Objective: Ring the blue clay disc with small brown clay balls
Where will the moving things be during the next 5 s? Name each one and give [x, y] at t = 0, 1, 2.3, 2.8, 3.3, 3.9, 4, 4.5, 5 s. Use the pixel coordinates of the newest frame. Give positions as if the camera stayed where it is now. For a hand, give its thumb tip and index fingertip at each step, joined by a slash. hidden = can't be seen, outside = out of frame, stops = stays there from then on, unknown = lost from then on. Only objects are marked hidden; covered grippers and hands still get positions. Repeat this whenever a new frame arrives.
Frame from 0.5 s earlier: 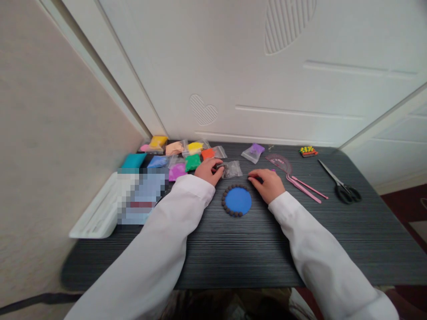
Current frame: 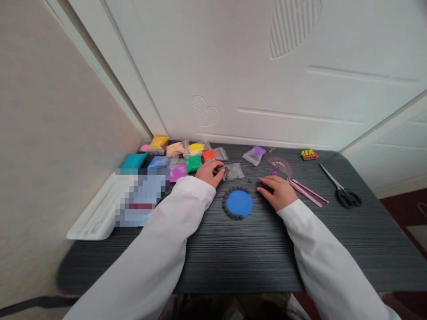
small brown clay ball: [250, 180] [250, 180] [270, 178] [272, 174] [273, 175] [270, 174] [268, 172] [274, 176] [267, 175]
right hand: [260, 187]/[258, 179] [270, 174]/[263, 178] [272, 175]/[267, 181] [276, 171]/[270, 174] [275, 171]/[270, 177] [273, 172]/[267, 172] [272, 173]/[266, 169] [276, 172]/[269, 176] [270, 177]/[267, 172]

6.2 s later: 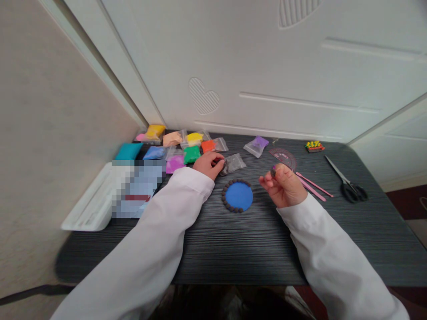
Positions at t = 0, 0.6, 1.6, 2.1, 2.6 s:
small brown clay ball: [273, 172] [275, 169] [270, 166] [278, 162] hidden
left hand: [224, 162]/[224, 159] [224, 162]/[225, 160] [224, 162]/[224, 160] [221, 149]/[221, 142] [201, 105]/[238, 98]
right hand: [278, 173]/[278, 176] [284, 168]/[280, 171] [274, 169]/[268, 165] [284, 154]/[276, 159] [232, 144]/[236, 144]

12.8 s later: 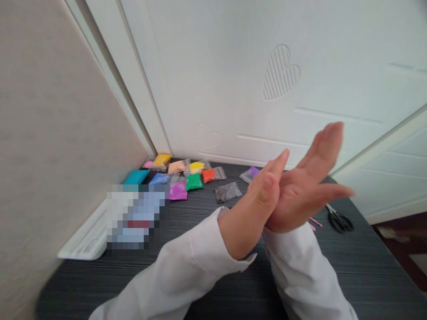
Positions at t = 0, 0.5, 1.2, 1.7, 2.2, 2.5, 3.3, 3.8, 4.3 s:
small brown clay ball: hidden hidden [239, 190] [230, 185] [257, 164] [257, 163] [256, 206] [249, 222] [244, 236]
left hand: [273, 170]/[283, 155] [266, 164]/[285, 152] [224, 164]/[253, 160] [211, 153]/[243, 149] [251, 156]/[260, 159] [256, 161]/[265, 160] [238, 203]/[240, 192] [232, 239]/[238, 209] [238, 244]/[239, 234]

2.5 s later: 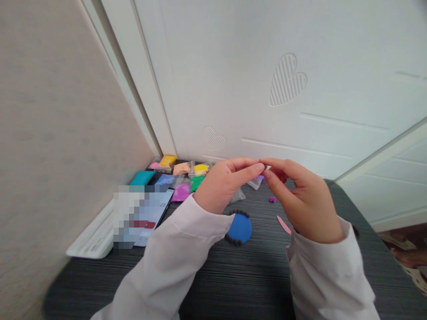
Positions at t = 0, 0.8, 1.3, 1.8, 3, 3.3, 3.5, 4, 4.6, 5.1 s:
small brown clay ball: [264, 168] [261, 211] [253, 227] [248, 240] [245, 244] [245, 245] [245, 244] [245, 244] stops
left hand: [263, 166]/[272, 166] [243, 207]/[245, 195] [236, 243]/[242, 213] [241, 248]/[242, 238] [241, 245]/[242, 242] stops
right hand: [270, 177]/[260, 164] [264, 218]/[257, 208] [257, 232]/[252, 224] [254, 246]/[247, 238] [252, 250]/[246, 242] [252, 250]/[246, 242] [252, 250]/[246, 242] [252, 249]/[245, 242] [253, 248]/[246, 241] [255, 245]/[248, 242]

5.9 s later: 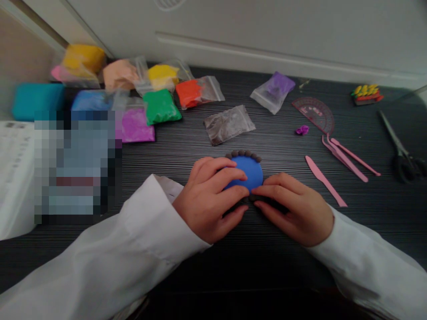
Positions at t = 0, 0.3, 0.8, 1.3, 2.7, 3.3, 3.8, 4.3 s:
right hand: [264, 206]/[252, 195] [263, 204]/[252, 196] [262, 205]/[251, 197] [262, 207]/[253, 195] [253, 209]/[247, 200] [269, 195]/[263, 184] [271, 188]/[265, 181] [281, 172]/[276, 168]

